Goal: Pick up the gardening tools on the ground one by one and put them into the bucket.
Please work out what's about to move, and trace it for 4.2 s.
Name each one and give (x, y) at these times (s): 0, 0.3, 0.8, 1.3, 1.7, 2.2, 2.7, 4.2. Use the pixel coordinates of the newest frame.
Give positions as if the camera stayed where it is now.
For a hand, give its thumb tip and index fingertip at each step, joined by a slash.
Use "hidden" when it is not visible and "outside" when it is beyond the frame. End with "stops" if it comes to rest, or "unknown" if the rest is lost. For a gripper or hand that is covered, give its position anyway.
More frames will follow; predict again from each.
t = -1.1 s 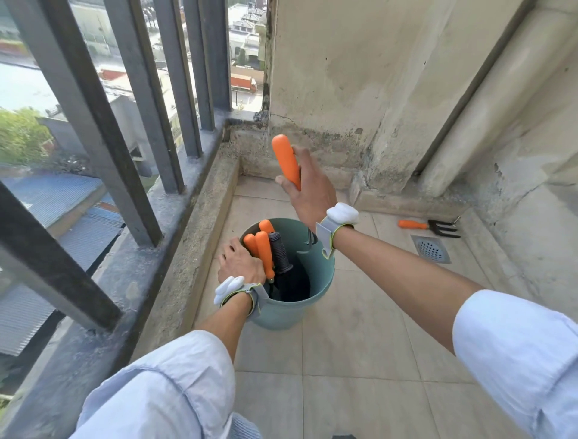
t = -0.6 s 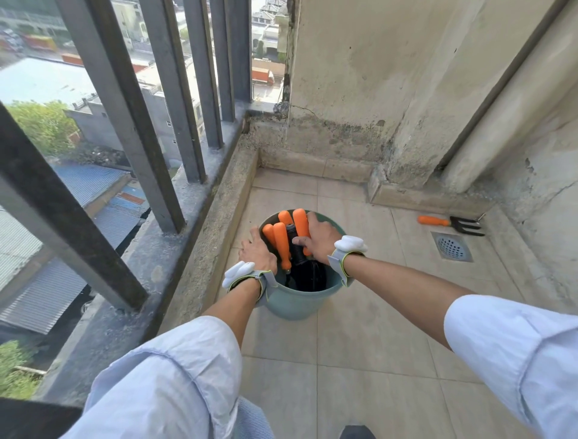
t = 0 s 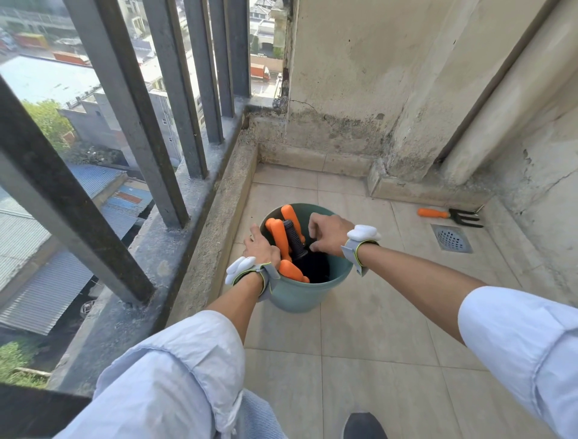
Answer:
teal plastic bucket: (304, 262) (306, 261) (329, 235) (391, 198) (393, 199) (397, 196) stops
orange-handled garden fork: (450, 215) (450, 215) (450, 215) (450, 215) (450, 215) (450, 215) (448, 213) (452, 118)
left hand: (268, 251)/(256, 230) (278, 241)/(259, 242) (308, 219)/(291, 212) (374, 184)/(360, 174) (382, 182)/(368, 168) (393, 189)/(402, 175) (392, 188)/(401, 170) (393, 184)/(398, 163)
right hand: (315, 246)/(315, 233) (343, 245)/(344, 221) (371, 223)/(373, 206) (424, 201)/(434, 188) (423, 199)/(433, 189) (441, 187)/(431, 190) (428, 218)/(423, 209) (444, 106)/(445, 84)

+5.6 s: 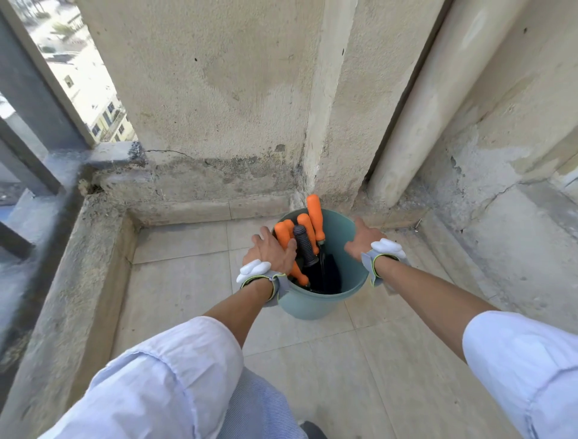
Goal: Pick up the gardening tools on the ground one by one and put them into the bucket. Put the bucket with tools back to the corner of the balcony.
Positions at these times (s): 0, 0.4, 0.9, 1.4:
teal plastic bucket: (319, 266) (292, 261) (180, 239) (159, 238)
left hand: (292, 241)/(268, 242) (259, 272)/(254, 271) (138, 268)/(118, 255) (132, 266)/(105, 247)
right hand: (348, 244)/(356, 232) (321, 218)/(322, 220) (222, 215)/(227, 210) (204, 217)/(201, 207)

